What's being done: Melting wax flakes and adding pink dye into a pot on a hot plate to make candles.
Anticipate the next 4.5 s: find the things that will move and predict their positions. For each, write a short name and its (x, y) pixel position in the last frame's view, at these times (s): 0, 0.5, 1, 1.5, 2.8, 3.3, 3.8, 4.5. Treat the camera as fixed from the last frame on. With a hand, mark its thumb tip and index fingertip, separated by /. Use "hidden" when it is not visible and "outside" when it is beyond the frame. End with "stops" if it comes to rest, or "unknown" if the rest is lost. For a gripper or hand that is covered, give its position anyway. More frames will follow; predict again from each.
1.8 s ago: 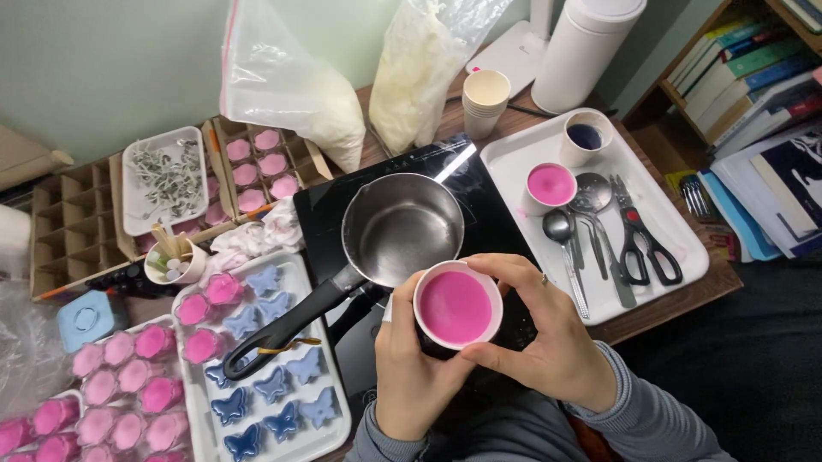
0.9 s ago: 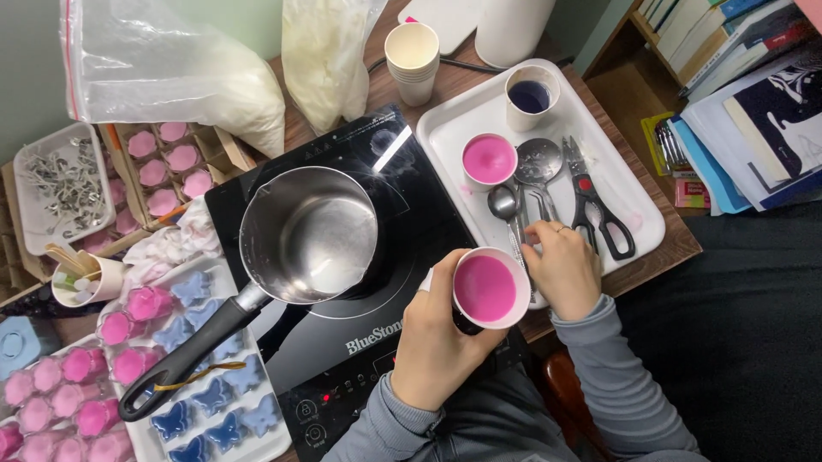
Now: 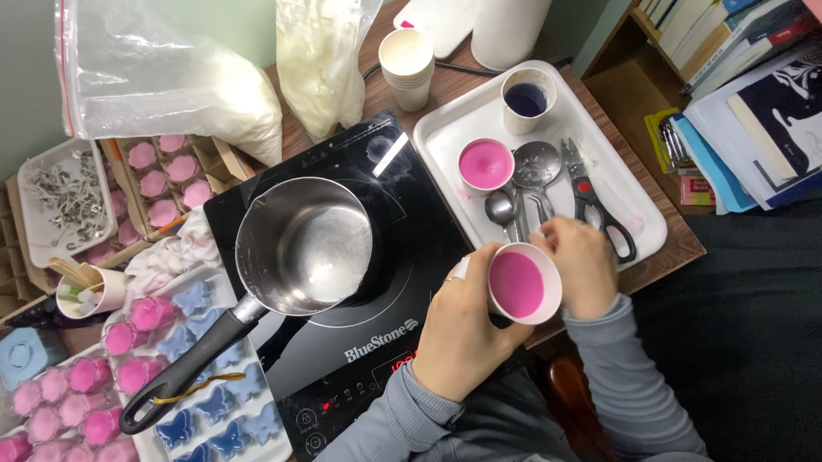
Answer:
paper cup of pink wax: (523, 284) (542, 238) (554, 220) (407, 259) (230, 305) (237, 293) (251, 282) (256, 268)
black-handled scissors with red pivot: (588, 203) (584, 200) (611, 181) (478, 195) (359, 248) (352, 244) (348, 243) (347, 234)
left hand: (531, 313)/(501, 246) (548, 266)/(521, 205) (563, 254)/(532, 187) (436, 288)/(372, 211) (240, 299)/(190, 277) (247, 293)/(196, 263) (252, 282)/(216, 251) (246, 276)/(222, 247)
right hand: (530, 236)/(544, 231) (572, 231)/(606, 206) (613, 234)/(631, 199) (513, 265)/(508, 185) (433, 258)/(366, 190) (436, 263)/(357, 188) (413, 253)/(363, 184) (399, 252)/(372, 193)

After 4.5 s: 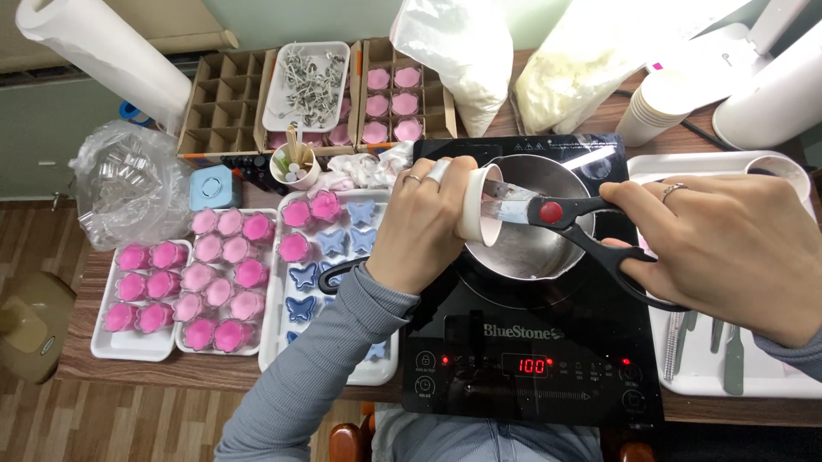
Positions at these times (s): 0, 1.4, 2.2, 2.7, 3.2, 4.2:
paper cup of pink wax: (478, 204) (485, 189) (497, 179) (502, 186) (498, 179) (498, 177)
black-handled scissors with red pivot: (570, 216) (594, 226) (596, 232) (588, 237) (589, 237) (601, 218)
left hand: (460, 206)/(468, 171) (466, 172)/(480, 154) (487, 169)/(500, 137) (484, 166)/(495, 148) (491, 167)/(494, 136) (493, 188)/(503, 114)
right hand: (610, 257)/(614, 192) (606, 274)/(629, 233) (601, 271)/(614, 263) (593, 278)/(598, 263) (591, 278)/(600, 265) (592, 259)/(632, 220)

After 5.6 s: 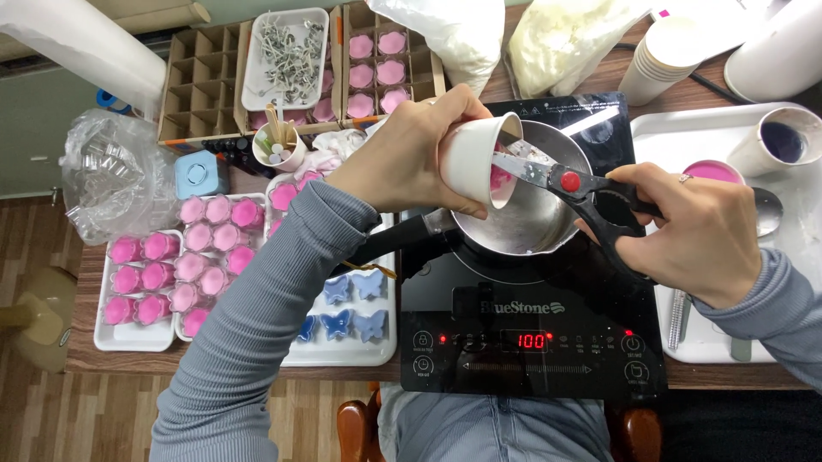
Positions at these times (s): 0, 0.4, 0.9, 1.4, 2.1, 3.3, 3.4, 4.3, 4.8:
paper cup of pink wax: (479, 160) (480, 154) (479, 158) (484, 154) (473, 143) (495, 159) (495, 159) (485, 162) (483, 159)
black-handled scissors with red pivot: (588, 189) (589, 188) (592, 185) (615, 197) (632, 192) (597, 183) (597, 183) (576, 185) (577, 188)
left hand: (484, 218)/(487, 126) (483, 218)/(488, 127) (474, 196)/(473, 123) (452, 154)/(469, 116) (466, 177)/(474, 99) (488, 180)/(498, 123) (482, 181)/(498, 123) (465, 188)/(472, 133) (470, 190)/(471, 129)
right hand: (618, 216)/(615, 178) (615, 210)/(617, 175) (617, 216)/(626, 183) (661, 239)/(686, 212) (668, 242)/(675, 179) (630, 197)/(660, 164) (630, 195)/(662, 163) (613, 194)/(640, 171) (614, 199)/(651, 192)

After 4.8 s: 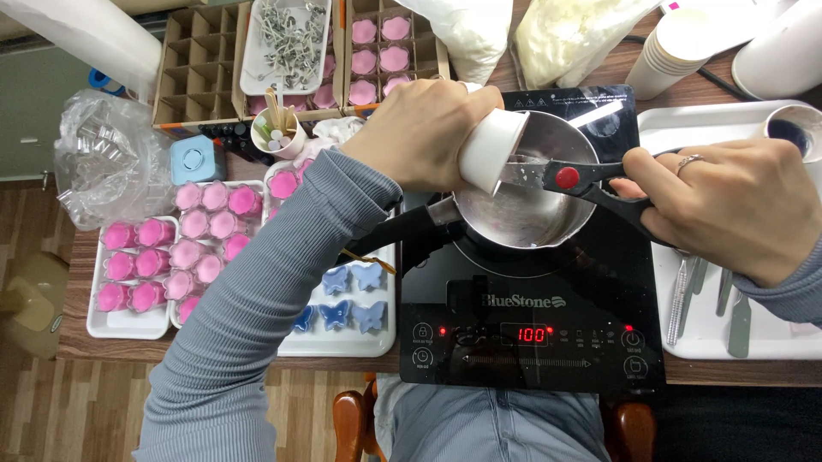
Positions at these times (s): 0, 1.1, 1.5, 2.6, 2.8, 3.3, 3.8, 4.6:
paper cup of pink wax: (491, 149) (504, 148) (503, 132) (500, 138) (500, 140) (499, 147) (503, 151) (504, 132)
black-handled scissors with red pivot: (586, 180) (620, 186) (628, 176) (591, 171) (589, 171) (588, 178) (591, 179) (612, 185)
left hand: (477, 181)/(480, 117) (484, 105)/(493, 103) (504, 161)/(511, 101) (498, 173)/(513, 102) (502, 173)/(510, 109) (501, 175)/(507, 111) (494, 163)/(513, 110) (501, 100)/(514, 86)
right hand: (624, 192)/(662, 185) (663, 216)/(681, 176) (675, 213)/(690, 158) (636, 188)/(675, 172) (633, 186)/(667, 175) (625, 190)/(653, 167) (621, 199)/(647, 165) (615, 236)/(646, 190)

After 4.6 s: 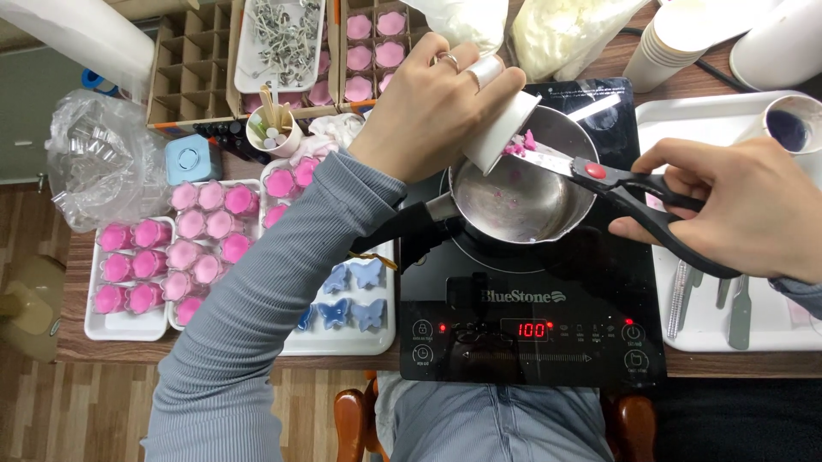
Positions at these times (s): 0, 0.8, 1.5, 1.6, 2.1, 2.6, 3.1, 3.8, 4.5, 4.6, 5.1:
black-handled scissors with red pivot: (610, 181) (596, 179) (615, 177) (621, 180) (642, 172) (638, 155) (635, 144) (618, 139) (614, 143) (611, 143) (606, 151)
left hand: (495, 97)/(508, 83) (498, 101)/(516, 79) (499, 145)/(511, 72) (496, 164)/(506, 85) (502, 178)/(507, 104) (489, 162)/(510, 83) (493, 158)/(500, 92) (496, 168)/(514, 92) (499, 174)/(510, 96) (502, 176)/(506, 98) (500, 159)/(499, 97)
right hand: (613, 233)/(644, 186) (596, 232)/(628, 174) (620, 228)/(651, 187) (629, 230)/(662, 195) (661, 216)/(688, 174) (677, 194)/(700, 132) (675, 175)/(708, 130) (676, 158)/(701, 129) (666, 155)/(704, 143) (663, 153)/(699, 147) (643, 179)/(683, 158)

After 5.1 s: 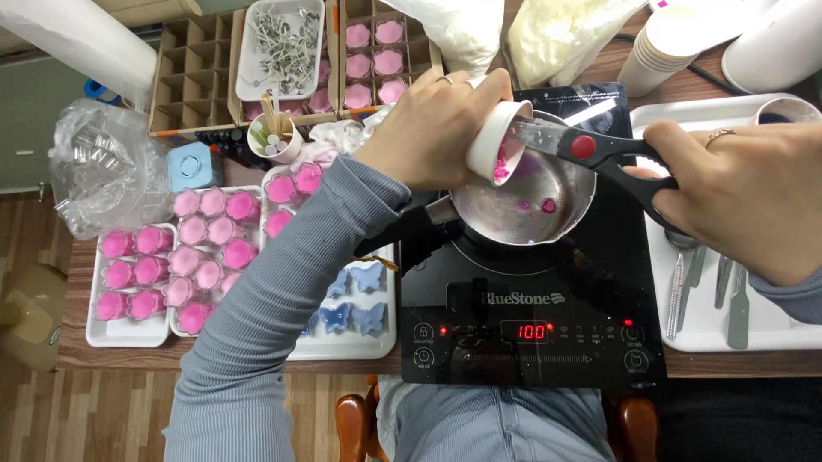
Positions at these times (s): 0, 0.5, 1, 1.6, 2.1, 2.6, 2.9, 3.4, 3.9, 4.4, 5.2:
paper cup of pink wax: (497, 141) (490, 127) (500, 134) (508, 146) (511, 148) (516, 153) (510, 149) (509, 147) (509, 145) (494, 124) (493, 122)
black-handled scissors with red pivot: (600, 153) (619, 160) (601, 163) (600, 152) (593, 157) (600, 166) (615, 180) (608, 171) (616, 176) (638, 177) (642, 181)
left hand: (497, 160)/(496, 100) (476, 129)/(491, 71) (481, 114)/(504, 89) (507, 111)/(514, 98) (520, 110)/(518, 101) (534, 111)/(533, 108) (525, 106)/(524, 103) (524, 107)/(520, 103) (518, 105)/(531, 98) (491, 88)/(500, 76) (476, 128)/(487, 72)
right hand: (636, 180)/(674, 159) (661, 199)/(674, 153) (614, 205)/(647, 153) (629, 181)/(657, 131) (639, 169)/(647, 147) (622, 200)/(654, 171) (634, 219)/(673, 193) (641, 201)/(656, 173) (662, 200)/(676, 179) (668, 202)/(700, 169) (678, 187)/(708, 165)

